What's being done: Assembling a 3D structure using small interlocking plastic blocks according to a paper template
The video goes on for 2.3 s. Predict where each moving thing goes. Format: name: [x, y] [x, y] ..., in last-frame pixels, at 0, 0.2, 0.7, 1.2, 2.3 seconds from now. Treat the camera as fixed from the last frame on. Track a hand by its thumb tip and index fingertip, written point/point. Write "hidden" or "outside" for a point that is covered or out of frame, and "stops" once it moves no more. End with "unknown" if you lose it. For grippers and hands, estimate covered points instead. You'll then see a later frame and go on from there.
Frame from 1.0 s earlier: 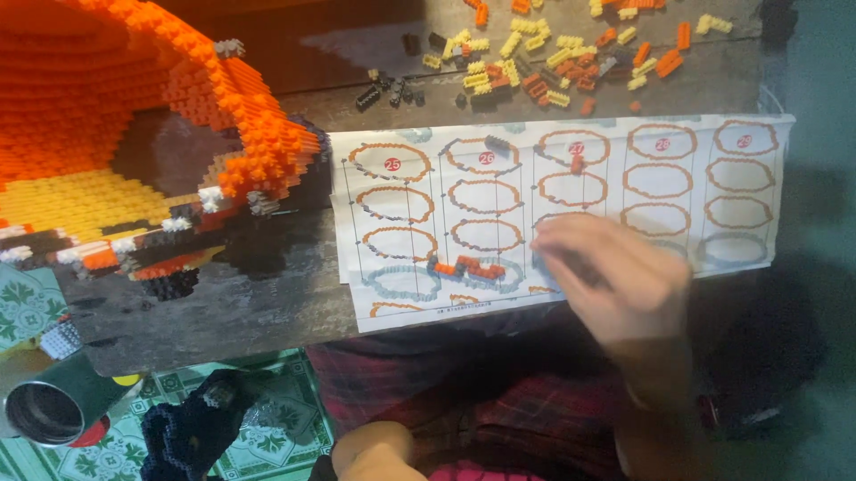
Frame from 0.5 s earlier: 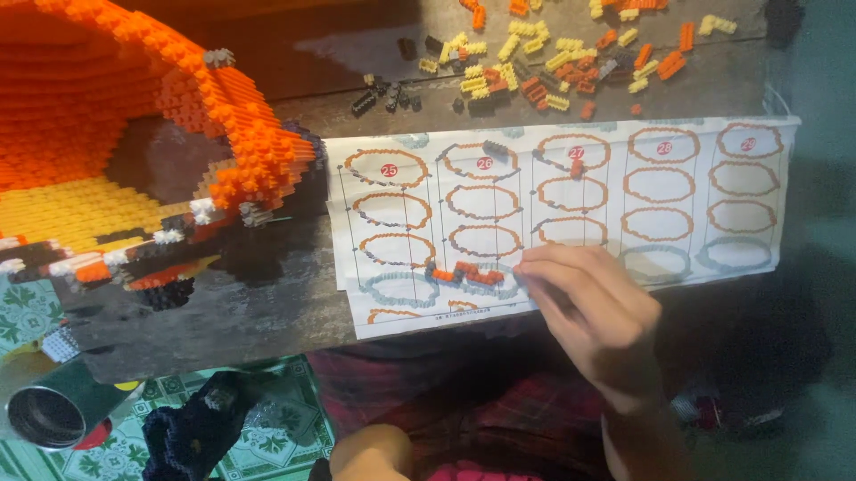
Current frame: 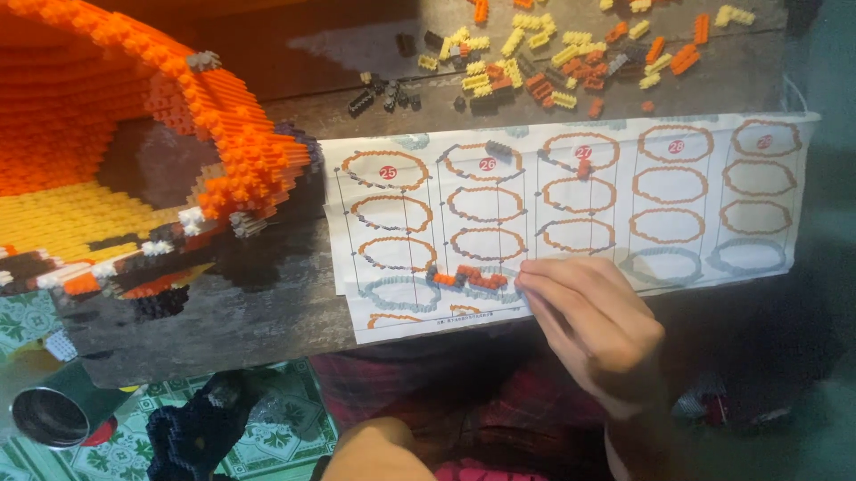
small orange and dark grey block assembly: [468, 278] [468, 278] [474, 282] [414, 265] [461, 283]
left hand: outside [422, 467]/outside [463, 289]/[445, 280] [400, 294]/[387, 289] [427, 284]/[427, 275]
right hand: [525, 285]/[521, 279] [523, 286]/[523, 283] [526, 282]/[524, 285] [529, 276]/[539, 284] [526, 275]/[534, 285]

